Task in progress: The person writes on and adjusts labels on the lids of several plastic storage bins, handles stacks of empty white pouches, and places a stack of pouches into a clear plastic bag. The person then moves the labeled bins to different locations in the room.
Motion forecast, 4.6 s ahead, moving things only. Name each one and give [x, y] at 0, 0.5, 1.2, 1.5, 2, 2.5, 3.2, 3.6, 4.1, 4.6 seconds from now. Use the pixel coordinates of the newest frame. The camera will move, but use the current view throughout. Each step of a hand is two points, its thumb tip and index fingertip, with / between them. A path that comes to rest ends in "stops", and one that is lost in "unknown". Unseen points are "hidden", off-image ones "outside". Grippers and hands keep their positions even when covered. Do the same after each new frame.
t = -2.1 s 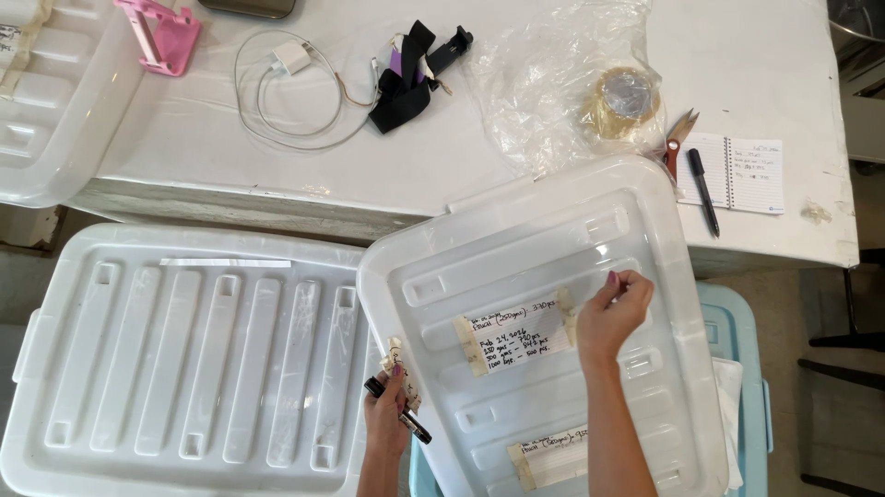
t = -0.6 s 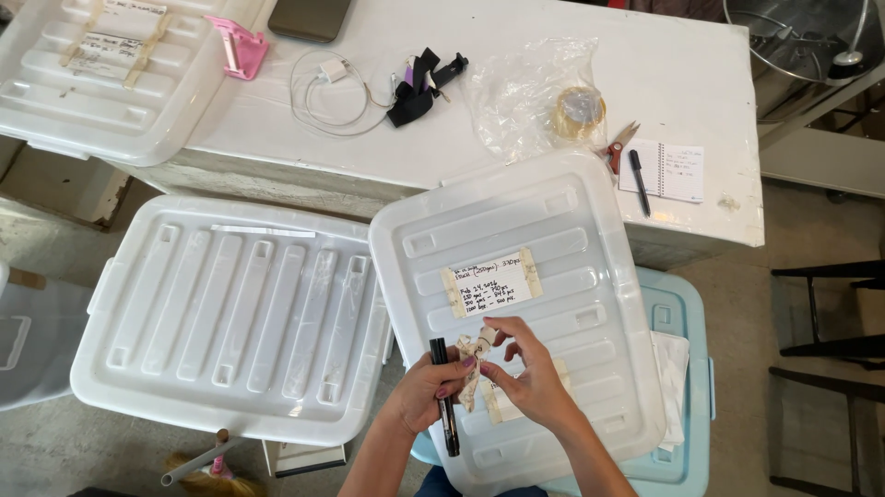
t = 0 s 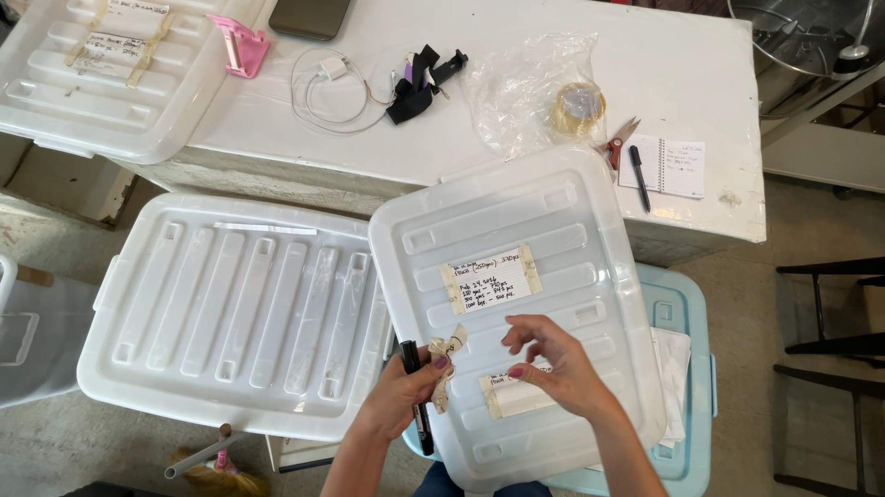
thick black marker: [418, 398] [445, 420] [447, 436] [449, 403] [422, 436] [443, 444] [468, 478] outside [528, 490] [510, 492]
crumpled masking tape: [444, 362] [482, 403] [480, 397] [477, 389] [459, 410] [467, 422] [481, 451] hidden hidden hidden
left hand: [449, 363]/[444, 369] [488, 397]/[480, 394] [483, 405]/[479, 395] [486, 399]/[482, 396] [458, 416]/[450, 416] [448, 440]/[462, 434] [474, 462]/[482, 421] [528, 488]/[527, 475] [566, 491]/[550, 451] [543, 470]/[539, 469]
right hand: [509, 370]/[508, 325] [489, 388]/[474, 386] [481, 388]/[475, 395] [479, 378]/[476, 390] [460, 413]/[453, 392] [468, 406]/[482, 429] [481, 437]/[496, 470] [525, 477]/outside [561, 455]/[538, 413] [554, 460]/[541, 421]

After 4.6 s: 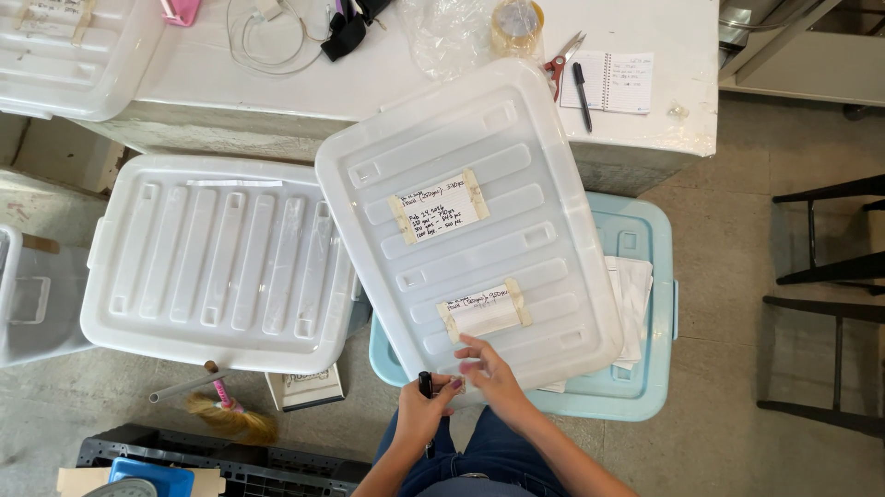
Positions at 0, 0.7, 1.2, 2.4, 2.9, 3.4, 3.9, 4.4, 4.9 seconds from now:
thick black marker: [427, 400] [419, 392] [421, 396] [433, 424] [442, 424] [445, 423] [447, 418] [484, 355] [465, 339]
crumpled masking tape: hidden hidden hidden hidden hidden hidden hidden [567, 262] [688, 113]
left hand: [458, 381]/[458, 381] [447, 369]/[439, 393] [447, 359]/[444, 373] [449, 383]/[453, 389] [456, 382]/[457, 385] [459, 381]/[461, 385] [458, 377]/[462, 381] [484, 343]/[483, 318] [471, 332]/[468, 314]
right hand: [470, 372]/[461, 338] [484, 361]/[483, 397] [486, 380]/[488, 375] [499, 408]/[469, 388] [492, 392]/[501, 408] [489, 385]/[493, 397] [480, 383]/[501, 400] [552, 264]/[558, 244] [691, 119]/[695, 103]

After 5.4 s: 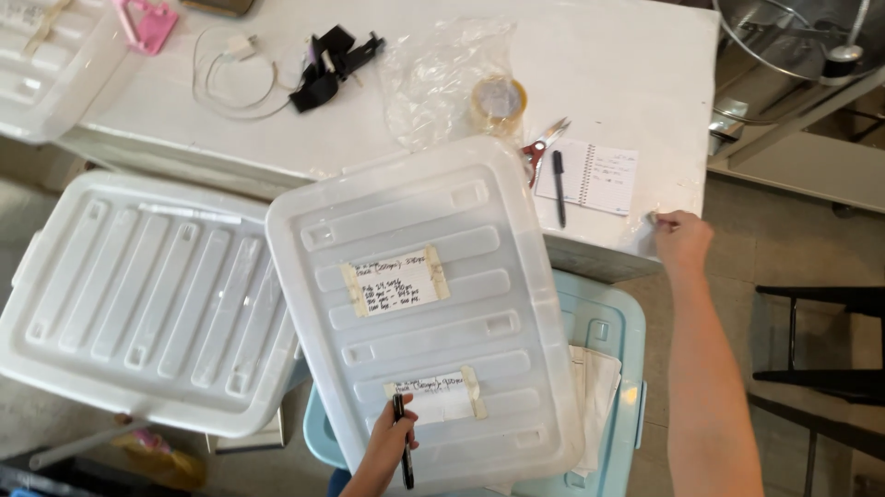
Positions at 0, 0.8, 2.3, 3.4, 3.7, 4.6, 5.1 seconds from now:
translucent bin lid with two taped labels: [422, 320] [422, 320] [421, 337] [360, 399] [375, 395] [371, 404] [380, 396]
thick black marker: [404, 440] [405, 442] [607, 347] [543, 391] [556, 396] [545, 397] [552, 392]
left hand: [407, 422]/[412, 397] [409, 422]/[411, 412] [282, 380]/[291, 384] outside/[200, 475] [171, 488]/[213, 458] [204, 481]/[215, 466] [213, 473]/[224, 463]
right hand: [666, 221]/[657, 216] [601, 291]/[587, 297] [589, 348]/[581, 344] [525, 392]/[521, 389] [539, 395]/[534, 395] [528, 396]/[524, 395] [539, 394]/[533, 391]

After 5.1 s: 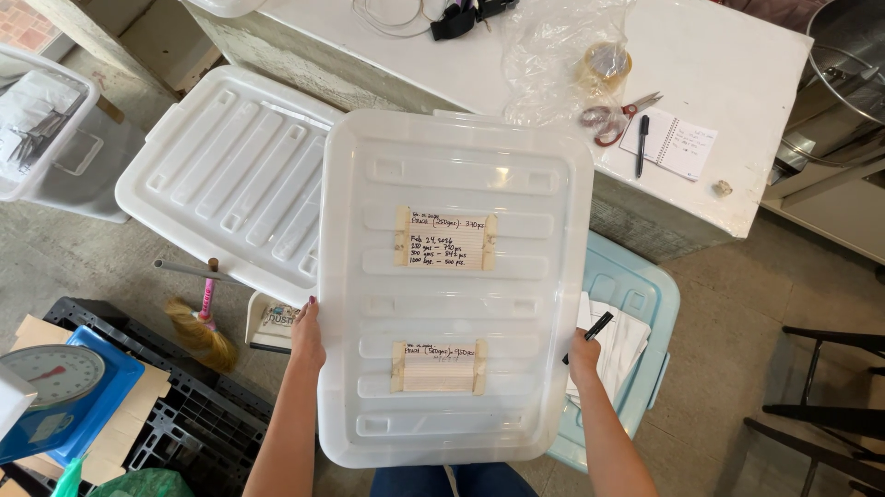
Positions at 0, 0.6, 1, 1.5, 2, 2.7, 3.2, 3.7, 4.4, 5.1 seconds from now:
translucent bin lid with two taped labels: [448, 287] [454, 285] [461, 280] [465, 269] [465, 265] [458, 262] [464, 256] [468, 250] [469, 249] [481, 247]
thick black marker: [592, 333] [593, 331] [595, 329] [597, 320] [595, 316] [652, 248] [702, 152] [718, 142] [685, 157] [685, 157]
left hand: [315, 294]/[317, 297] [320, 288]/[321, 291] [328, 276]/[326, 281] [337, 260]/[332, 266] [341, 258]/[337, 261] [338, 255]/[338, 257] [344, 249]/[348, 253] [344, 245]/[351, 250] [346, 244]/[356, 250] [330, 268]/[333, 272]
right hand: [580, 330]/[573, 331] [581, 327]/[575, 333] [584, 324]/[578, 333] [584, 314]/[578, 322] [582, 312]/[575, 316] [647, 251]/[643, 255] [686, 175]/[696, 160] [694, 169]/[708, 145] [649, 188]/[670, 168] [620, 266]/[606, 279]

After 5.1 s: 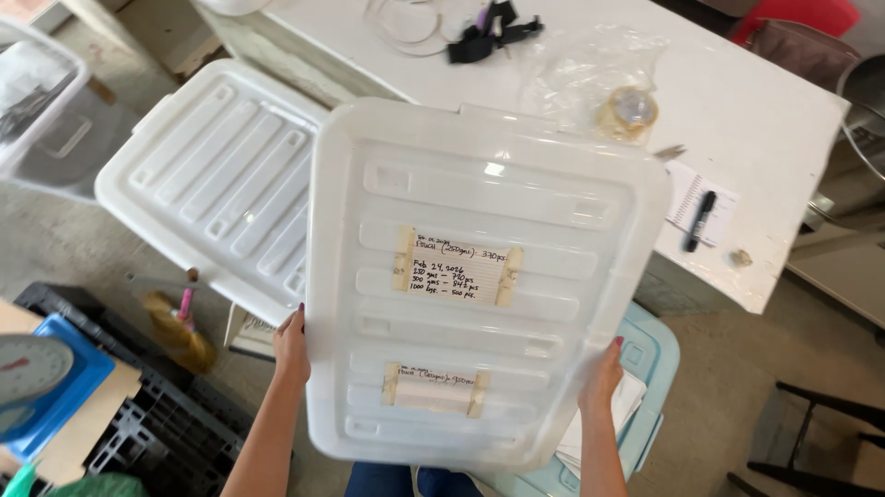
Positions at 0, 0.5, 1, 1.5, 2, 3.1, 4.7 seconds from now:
translucent bin lid with two taped labels: [470, 297] [262, 322] [253, 442] outside outside [304, 279] [337, 221]
left hand: [304, 306]/[308, 308] [195, 409]/[207, 391] outside outside outside [327, 426]/[334, 423] [328, 336]/[323, 350]
right hand: [615, 334]/[599, 340] [404, 419]/[427, 392] outside outside outside [276, 202]/[319, 222] [388, 261]/[396, 251]

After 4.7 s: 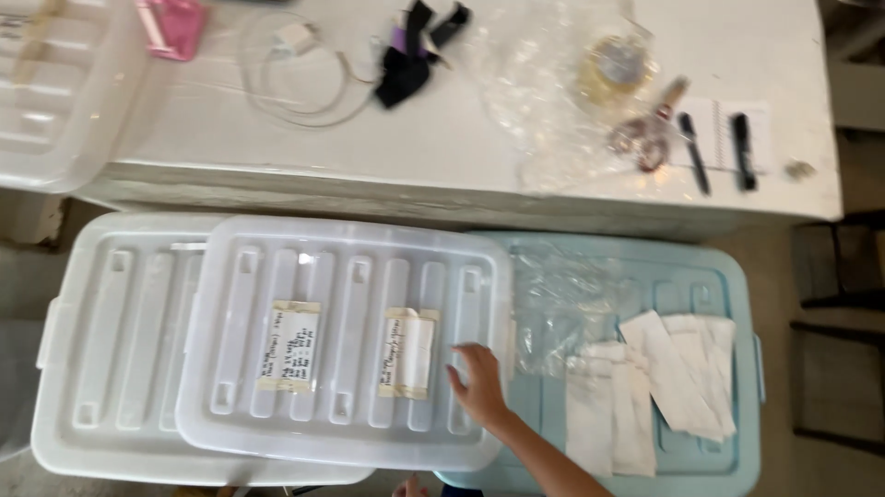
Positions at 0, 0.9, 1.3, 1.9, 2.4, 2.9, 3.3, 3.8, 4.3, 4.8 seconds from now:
stack of white pouches: [639, 393] [626, 401] [688, 365] [690, 361] [705, 355] [682, 356] [689, 363] outside [785, 484] [697, 453]
clear plastic bag: [567, 306] [567, 306] [567, 306] [567, 306] [567, 306] [566, 303] [582, 339] [656, 399] [678, 412] [669, 375]
left hand: [418, 462]/[422, 481] [587, 423]/[570, 406] [648, 395]/[626, 375] [670, 383]/[635, 365] [644, 370]/[644, 365] [559, 289]/[557, 259] [616, 363]/[616, 365] [652, 416]/[649, 404] [687, 432]/[683, 365] [713, 464]/[769, 440]
right hand: [447, 365]/[449, 348] [611, 416]/[632, 411] [673, 377]/[706, 377] [679, 372]/[704, 369] [701, 375]/[701, 373] [673, 376]/[679, 372] [689, 379]/[690, 376] [849, 450]/[845, 421] [761, 489]/[727, 466] [691, 457]/[679, 449]

